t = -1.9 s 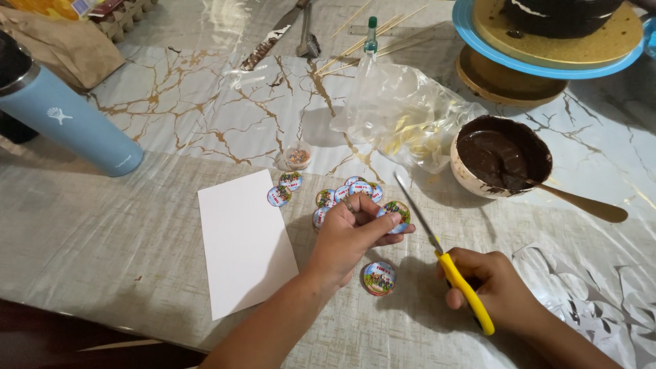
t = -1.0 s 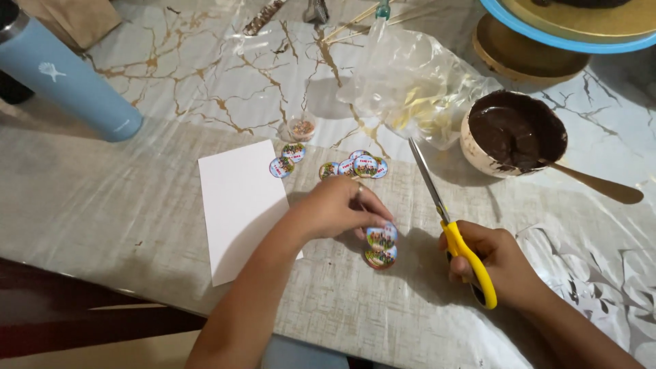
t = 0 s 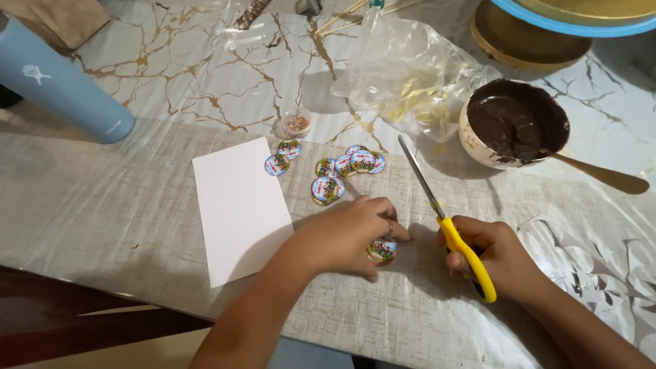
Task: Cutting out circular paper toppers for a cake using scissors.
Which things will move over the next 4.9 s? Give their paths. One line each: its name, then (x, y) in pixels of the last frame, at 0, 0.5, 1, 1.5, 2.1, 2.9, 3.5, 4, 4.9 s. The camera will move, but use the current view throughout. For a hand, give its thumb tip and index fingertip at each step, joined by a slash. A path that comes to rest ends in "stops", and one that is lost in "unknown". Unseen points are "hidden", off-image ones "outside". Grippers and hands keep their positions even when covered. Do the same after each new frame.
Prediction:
yellow-handled scissors: (441, 213) (441, 211) (440, 211) (440, 211) (440, 210) (437, 226) (436, 224) (436, 224) (441, 229)
round printed paper topper: (326, 189) (326, 189) (326, 189) (326, 189) (325, 183) (394, 187) (393, 187) (394, 187) (393, 194)
left hand: (371, 284)/(406, 240) (372, 274)/(403, 242) (376, 268)/(391, 245) (384, 252)/(394, 231) (319, 184)/(323, 175) (391, 183)/(390, 179) (389, 183)/(387, 183) (390, 183)/(386, 183) (391, 190)/(389, 189)
right hand: (442, 261)/(442, 248) (443, 256)/(441, 245) (444, 256)/(441, 243) (445, 254)/(440, 243) (445, 252)/(440, 245) (439, 277)/(435, 250) (438, 275)/(436, 250) (439, 275)/(437, 250) (445, 282)/(447, 258)

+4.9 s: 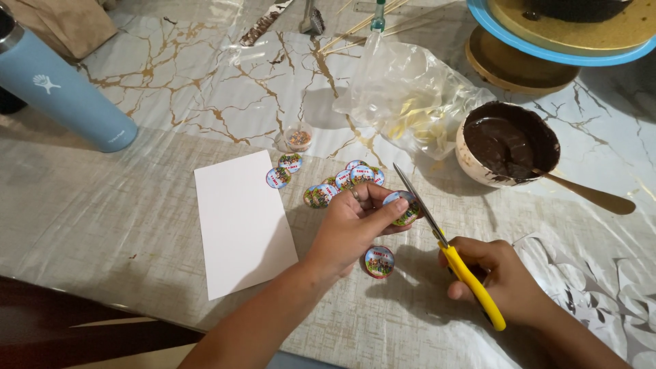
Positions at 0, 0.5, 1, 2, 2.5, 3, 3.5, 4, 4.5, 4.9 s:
round printed paper topper: (400, 208) (404, 215) (406, 217) (397, 203) (403, 208) (404, 208) (400, 197) (387, 186) (401, 195) (397, 191)
left hand: (397, 203)/(395, 203) (404, 211)/(400, 206) (406, 214)/(400, 208) (399, 203)/(398, 204) (405, 209)/(402, 209) (407, 209)/(404, 210) (399, 202)/(401, 195) (388, 188)/(391, 185) (401, 204)/(401, 186) (393, 195)/(393, 200)
right hand: (448, 295)/(450, 272) (455, 301)/(451, 274) (455, 302)/(449, 273) (449, 291)/(445, 265) (443, 293)/(443, 271) (444, 292)/(443, 270) (454, 289)/(441, 265) (454, 288)/(441, 264) (452, 291)/(439, 264) (459, 286)/(439, 265)

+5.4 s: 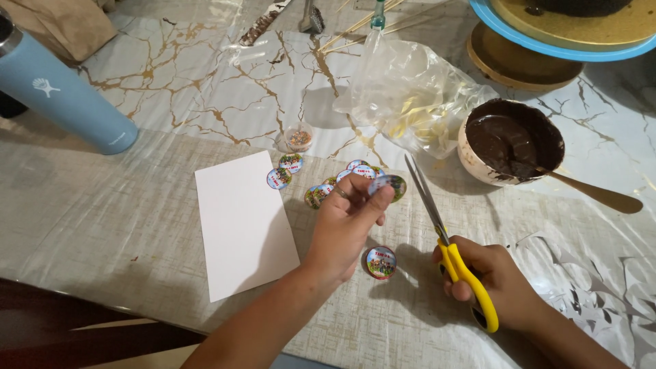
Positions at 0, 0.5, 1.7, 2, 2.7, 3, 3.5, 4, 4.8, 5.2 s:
yellow-handled scissors: (444, 239) (433, 239) (433, 239) (433, 240) (433, 239) (435, 240) (447, 237) (451, 241) (458, 242) (456, 254)
round printed paper topper: (387, 189) (396, 200) (399, 204) (400, 204) (399, 204) (399, 205) (389, 205) (405, 214) (408, 224) (402, 227)
left hand: (386, 191)/(377, 192) (396, 202)/(383, 206) (397, 207)/(387, 211) (397, 206)/(387, 211) (397, 206)/(388, 209) (397, 207)/(386, 213) (390, 205)/(384, 197) (409, 217)/(409, 218) (412, 223)/(413, 230) (408, 225)/(410, 226)
right hand: (449, 285)/(439, 266) (454, 295)/(422, 263) (445, 293)/(423, 264) (445, 293)/(425, 266) (441, 292)/(422, 264) (442, 297)/(432, 268) (449, 291)/(442, 264) (451, 290)/(446, 266) (469, 296)/(446, 260) (486, 307)/(444, 274)

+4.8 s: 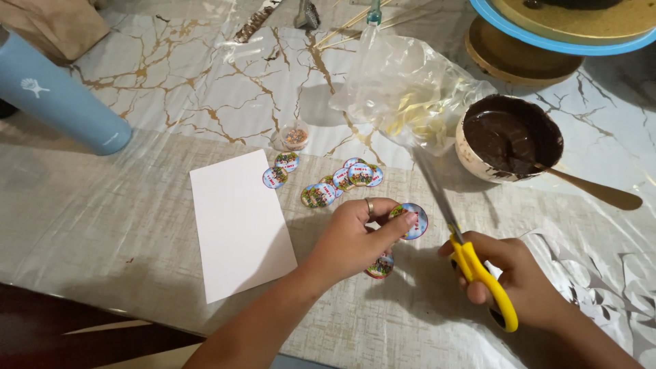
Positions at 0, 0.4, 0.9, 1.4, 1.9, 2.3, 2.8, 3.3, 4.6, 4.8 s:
yellow-handled scissors: (458, 239) (456, 251) (450, 256) (452, 256) (452, 257) (468, 241) (481, 228) (472, 230) (462, 235) (462, 234)
round printed paper topper: (408, 220) (401, 224) (398, 227) (397, 229) (396, 230) (401, 231) (389, 242) (381, 259) (391, 266) (390, 265)
left hand: (412, 220)/(413, 227) (408, 222)/(409, 222) (408, 224)/(406, 222) (407, 227)/(405, 229) (405, 231)/(406, 231) (409, 231)/(407, 229) (389, 240)/(393, 230) (379, 246)/(381, 242) (382, 283)/(404, 262) (382, 282)/(404, 256)
right hand: (470, 293)/(446, 257) (487, 303)/(444, 270) (457, 308)/(437, 271) (474, 321)/(449, 274) (468, 322)/(453, 274) (478, 301)/(470, 263) (492, 286)/(470, 254) (479, 287)/(464, 255) (463, 293)/(458, 257) (463, 292)/(458, 258)

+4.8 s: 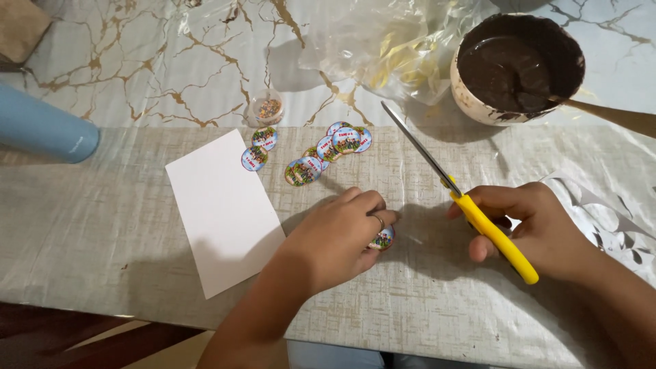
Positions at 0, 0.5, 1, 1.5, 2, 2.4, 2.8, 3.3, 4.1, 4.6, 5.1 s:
yellow-handled scissors: (455, 191) (456, 190) (459, 188) (454, 182) (457, 175) (450, 178) (449, 185) (447, 192) (448, 188) (449, 183) (446, 181)
round printed paper topper: (346, 139) (346, 139) (346, 139) (349, 140) (375, 143) (379, 159) (370, 160) (368, 154) (378, 179) (388, 206) (380, 232)
left hand: (372, 255)/(392, 224) (379, 265)/(393, 216) (382, 240)/(384, 227) (352, 158)/(339, 135) (371, 168)/(372, 127) (365, 168)/(365, 126) (360, 155)/(366, 145) (376, 168)/(365, 123) (376, 178)/(381, 154) (379, 195)/(384, 179) (377, 220)/(381, 193)
right hand: (459, 257)/(454, 218) (464, 257)/(455, 219) (465, 249)/(460, 219) (463, 239)/(451, 214) (461, 228)/(449, 208) (455, 230)/(446, 211) (454, 239)/(444, 213) (457, 251)/(443, 218) (453, 240)/(441, 212) (453, 232)/(443, 209) (451, 233)/(441, 208)

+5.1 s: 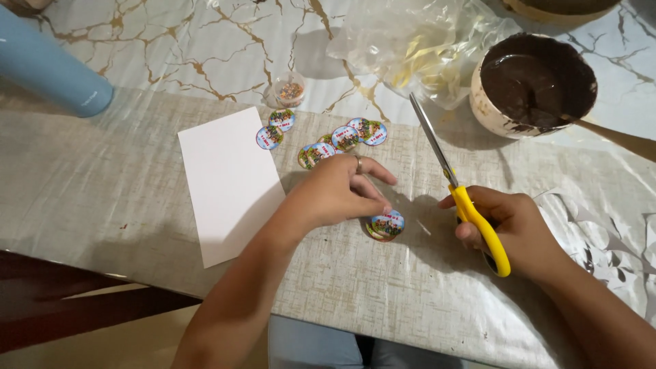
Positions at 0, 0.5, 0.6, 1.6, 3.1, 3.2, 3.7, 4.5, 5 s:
yellow-handled scissors: (454, 182) (453, 184) (452, 183) (472, 169) (470, 170) (470, 170) (471, 167) (567, 147) (592, 149)
left hand: (385, 210)/(392, 186) (384, 202)/(386, 182) (377, 215)/(389, 175) (382, 245)/(400, 202) (376, 254)/(403, 207) (382, 254)/(399, 223) (378, 254)/(396, 230) (375, 151)/(383, 119) (428, 105)/(429, 74)
right hand: (454, 233)/(446, 208) (453, 233)/(444, 210) (453, 233)/(444, 210) (474, 206)/(436, 195) (464, 206)/(437, 200) (466, 206)/(438, 200) (468, 205)/(439, 198) (525, 182)/(512, 181) (538, 184)/(526, 180)

